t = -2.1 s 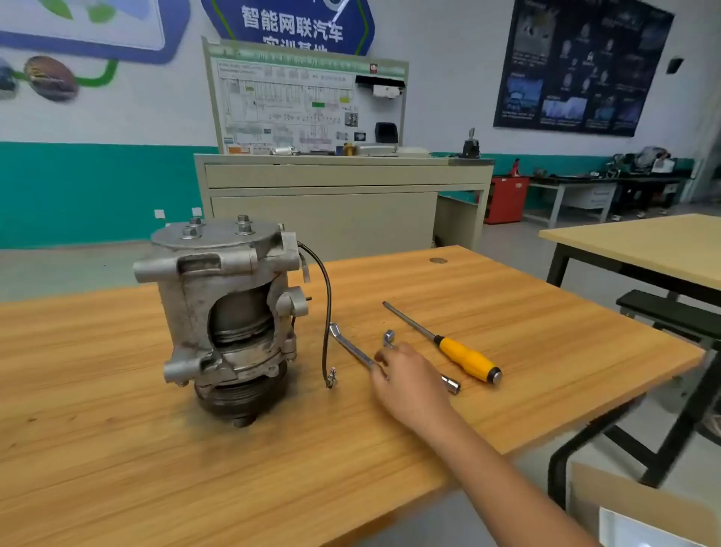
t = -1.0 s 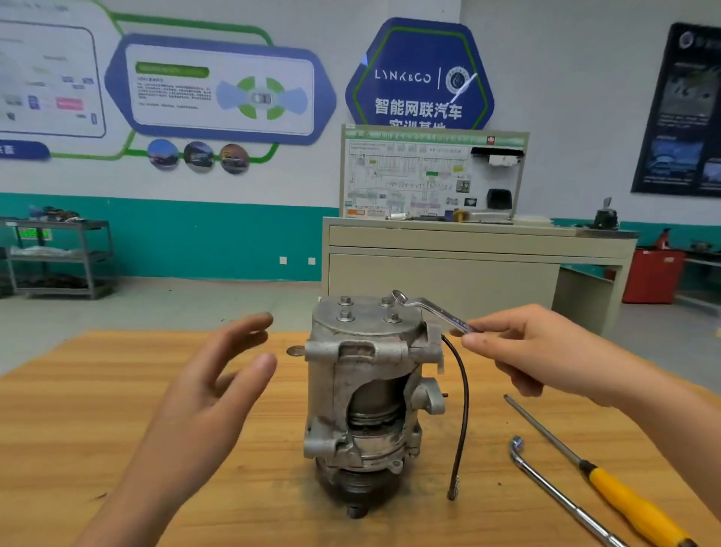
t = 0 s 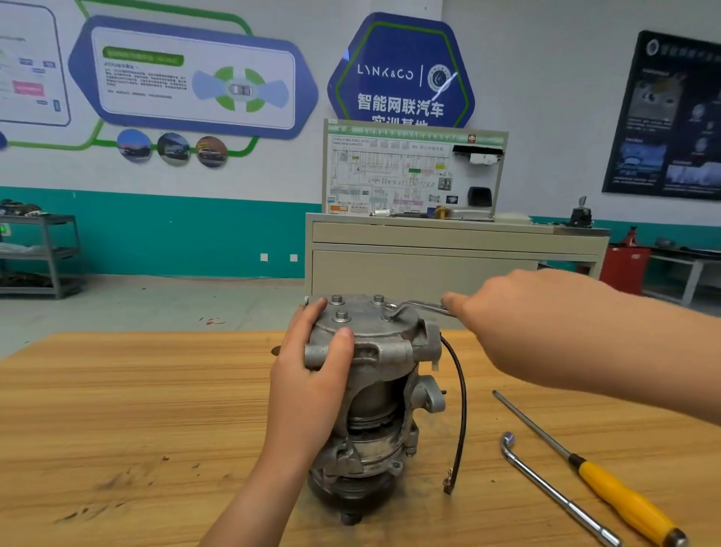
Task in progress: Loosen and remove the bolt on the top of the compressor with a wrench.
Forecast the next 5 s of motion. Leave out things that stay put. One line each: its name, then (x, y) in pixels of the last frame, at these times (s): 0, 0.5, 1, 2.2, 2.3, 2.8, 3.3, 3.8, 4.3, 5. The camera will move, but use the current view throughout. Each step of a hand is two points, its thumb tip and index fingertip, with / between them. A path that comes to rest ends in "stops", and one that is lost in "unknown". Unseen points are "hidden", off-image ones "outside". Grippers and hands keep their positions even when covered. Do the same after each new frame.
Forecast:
silver offset ring wrench: (442, 309) (450, 308) (426, 218) (439, 310) (433, 310) (447, 303) (389, 288) (442, 304) (439, 301) (439, 298)
left hand: (345, 328)/(333, 289) (325, 321)/(327, 293) (323, 326)/(330, 297) (343, 334)/(339, 304) (343, 334)/(339, 305) (338, 334)/(341, 309) (320, 330)/(335, 307) (349, 330)/(349, 311) (343, 331)/(341, 301) (343, 331)/(345, 303)
right hand: (487, 316)/(440, 302) (466, 311)/(443, 299) (420, 227)/(419, 222) (479, 318)/(437, 297) (484, 314)/(433, 297) (457, 310)/(434, 282) (383, 278)/(373, 268) (456, 310)/(424, 274) (487, 288)/(431, 275) (496, 285)/(420, 267)

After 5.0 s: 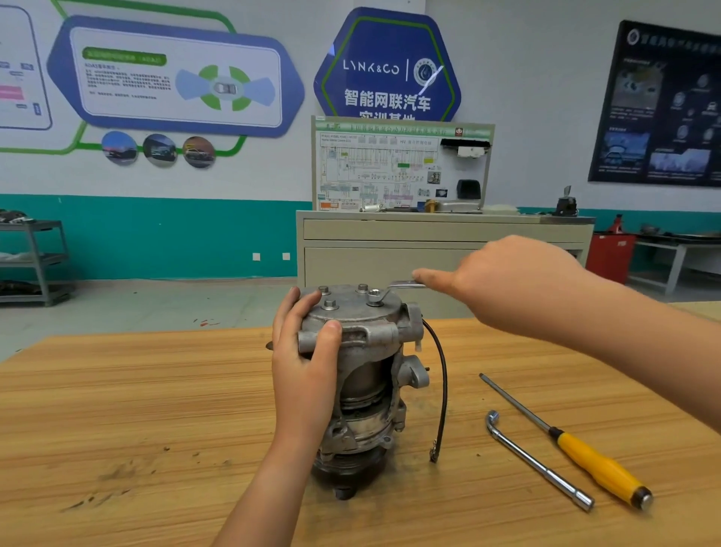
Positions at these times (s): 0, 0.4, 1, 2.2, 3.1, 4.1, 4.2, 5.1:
silver offset ring wrench: (419, 284) (429, 292) (419, 209) (387, 275) (416, 295) (432, 284) (427, 293) (389, 275)
right hand: (470, 270)/(400, 256) (442, 294)/(416, 272) (417, 232)/(422, 236) (383, 258)/(387, 259) (465, 293)/(434, 285) (443, 282)/(411, 255) (436, 284)/(401, 260) (386, 255)/(374, 254)

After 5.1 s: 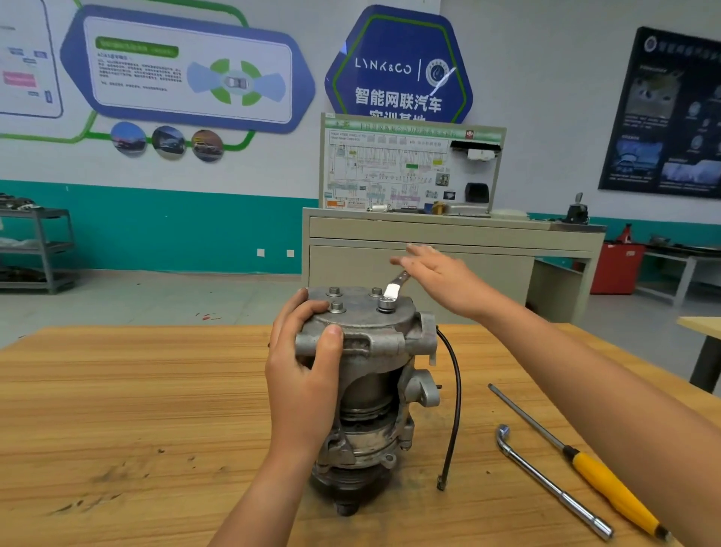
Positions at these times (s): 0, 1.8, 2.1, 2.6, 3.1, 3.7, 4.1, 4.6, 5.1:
silver offset ring wrench: (401, 279) (452, 319) (426, 276) (337, 293) (402, 270) (469, 300) (386, 272) (405, 301) (373, 267)
gray metal compressor: (358, 395) (359, 399) (355, 395) (368, 374) (358, 384) (359, 385) (359, 386) (356, 391) (357, 396)
steel hex bolt: (386, 306) (386, 303) (388, 307) (383, 299) (384, 309) (401, 284) (379, 306) (390, 291) (382, 305)
left hand: (332, 328)/(335, 305) (338, 323)/(340, 308) (333, 326)/(337, 304) (301, 343)/(311, 319) (334, 326)/(335, 303) (326, 331)/(330, 308) (325, 326)/(331, 303) (335, 313)/(343, 298) (333, 326)/(331, 303)
right hand: (399, 257)/(385, 255) (442, 330)/(436, 299) (454, 242)/(456, 268) (158, 325)/(149, 307) (393, 238)/(403, 249) (559, 299)/(512, 289) (361, 229)/(374, 238) (423, 308)/(393, 351) (333, 222)/(349, 226)

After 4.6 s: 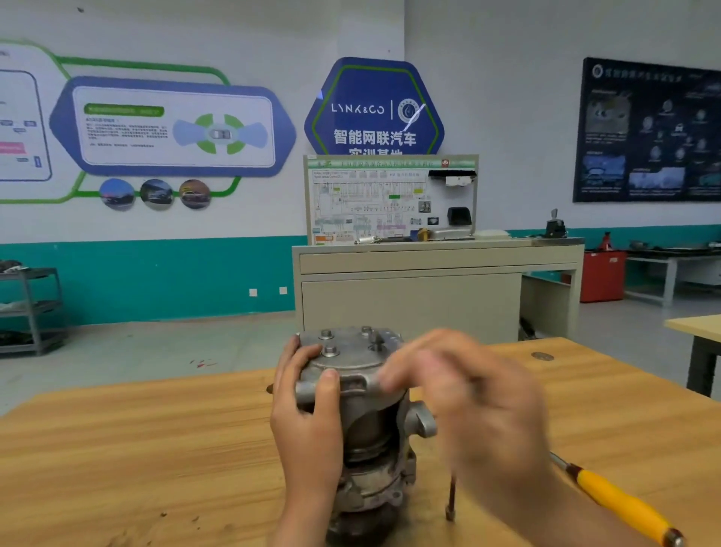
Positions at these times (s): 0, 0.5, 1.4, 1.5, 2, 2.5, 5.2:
silver offset ring wrench: (389, 351) (364, 305) (358, 305) (371, 308) (469, 328) (268, 291) (461, 351)
steel hex bolt: (375, 342) (376, 343) (376, 341) (376, 341) (374, 339) hidden (391, 337)
left hand: (330, 358)/(336, 343) (329, 371)/(325, 348) (329, 369)/(329, 347) (331, 366)/(330, 353) (326, 372)/(327, 350) (330, 372)/(328, 354) (316, 366)/(327, 348)
right hand: (405, 356)/(383, 397) (322, 268)/(337, 268) (307, 294)/(325, 298) (240, 322)/(224, 300) (521, 298)/(509, 294) (287, 299)/(280, 296) (466, 357)/(461, 367)

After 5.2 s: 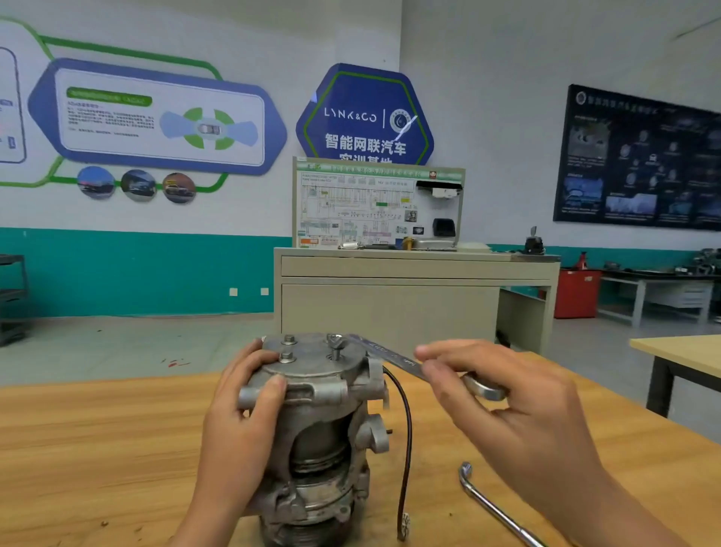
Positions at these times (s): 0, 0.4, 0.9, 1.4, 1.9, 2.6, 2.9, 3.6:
silver offset ring wrench: (409, 364) (412, 330) (414, 325) (435, 301) (389, 346) (352, 357) (361, 353) (359, 358)
steel hex bolt: (336, 347) (336, 348) (339, 337) (174, 343) hidden hidden hidden (97, 542)
left hand: (273, 371)/(285, 354) (295, 372)/(291, 345) (360, 340)/(345, 313) (182, 342)/(183, 334) (157, 481)/(158, 480) (278, 326)/(294, 324) (262, 331)/(275, 324) (259, 334)/(273, 331)
right hand: (411, 371)/(409, 380) (430, 330)/(420, 314) (442, 337)/(447, 329) (454, 331)/(442, 329) (404, 355)/(383, 332) (385, 359)/(379, 360) (363, 367)/(384, 356) (375, 334)/(424, 378)

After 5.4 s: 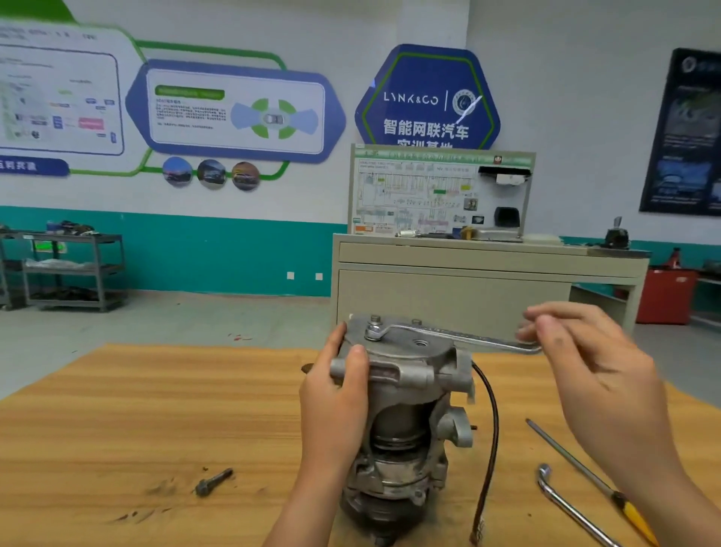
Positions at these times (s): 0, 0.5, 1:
silver offset ring wrench: (460, 337) (357, 310) (458, 331)
right hand: (529, 318)/(499, 337) (266, 278)/(296, 269) (531, 348)/(513, 311)

